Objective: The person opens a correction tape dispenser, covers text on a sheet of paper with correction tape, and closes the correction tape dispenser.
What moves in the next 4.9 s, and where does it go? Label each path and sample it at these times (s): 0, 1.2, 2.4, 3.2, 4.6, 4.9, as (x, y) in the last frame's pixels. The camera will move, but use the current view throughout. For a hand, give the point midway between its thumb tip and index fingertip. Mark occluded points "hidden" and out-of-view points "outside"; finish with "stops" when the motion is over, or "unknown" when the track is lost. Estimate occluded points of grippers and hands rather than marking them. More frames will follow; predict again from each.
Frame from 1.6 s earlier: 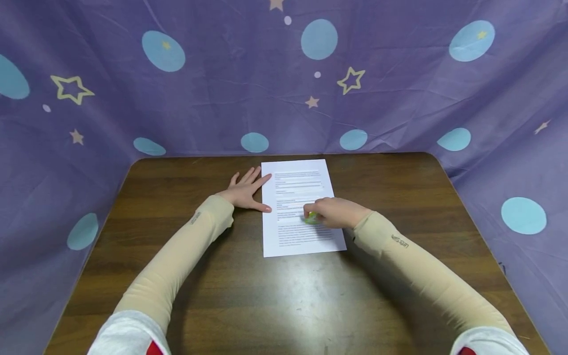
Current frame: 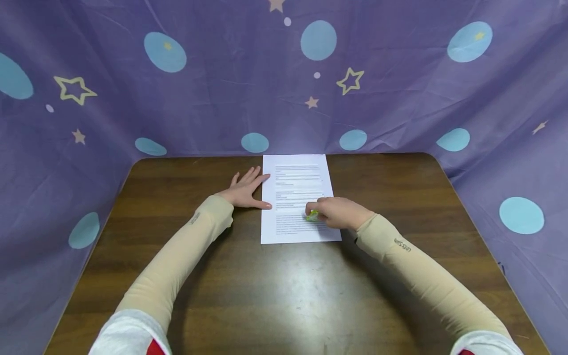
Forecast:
green correction tape dispenser: (313, 215) (295, 226) (290, 228) (298, 228) (314, 226) (318, 225)
right hand: (309, 215) (291, 227) (287, 229) (294, 230) (313, 228) (316, 228)

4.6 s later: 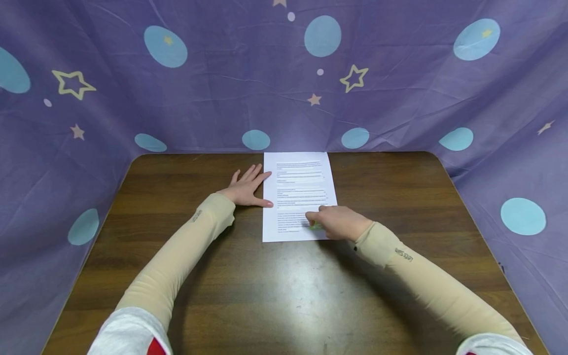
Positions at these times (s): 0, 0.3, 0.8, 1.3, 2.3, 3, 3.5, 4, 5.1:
green correction tape dispenser: (315, 225) (319, 224) (327, 223) (333, 222) (334, 216) (293, 226) (283, 228) (282, 228) (295, 228)
right hand: (314, 227) (318, 227) (326, 226) (332, 226) (330, 217) (289, 228) (278, 229) (278, 230) (290, 230)

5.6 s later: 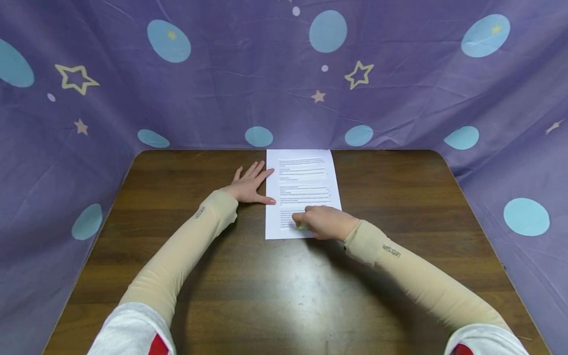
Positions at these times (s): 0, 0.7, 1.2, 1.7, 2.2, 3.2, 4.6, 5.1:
green correction tape dispenser: (302, 225) (312, 224) (315, 225) (321, 218) (317, 210) (305, 202) (311, 203) (310, 205)
left hand: (268, 185) (268, 184) (267, 185) (268, 188) (272, 188) (296, 213) (292, 210) (293, 207)
right hand: (299, 226) (308, 225) (308, 223) (316, 219) (313, 213) (301, 206) stops

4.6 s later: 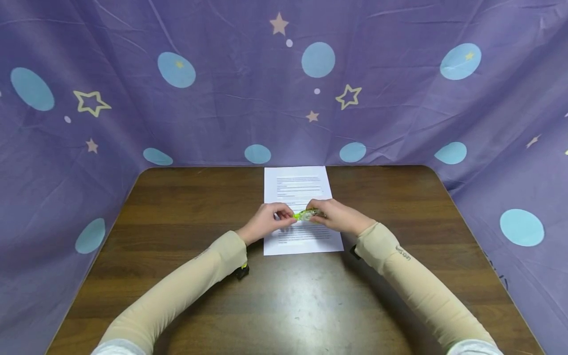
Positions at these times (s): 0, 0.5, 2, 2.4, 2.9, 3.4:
green correction tape dispenser: (306, 214) (305, 217) (321, 208) (337, 200) (368, 187) (380, 180)
left hand: (289, 221) (289, 218) (275, 214) (268, 213) (261, 209) (256, 210)
right hand: (302, 217) (300, 220) (313, 212) (331, 200) (363, 188) (376, 182)

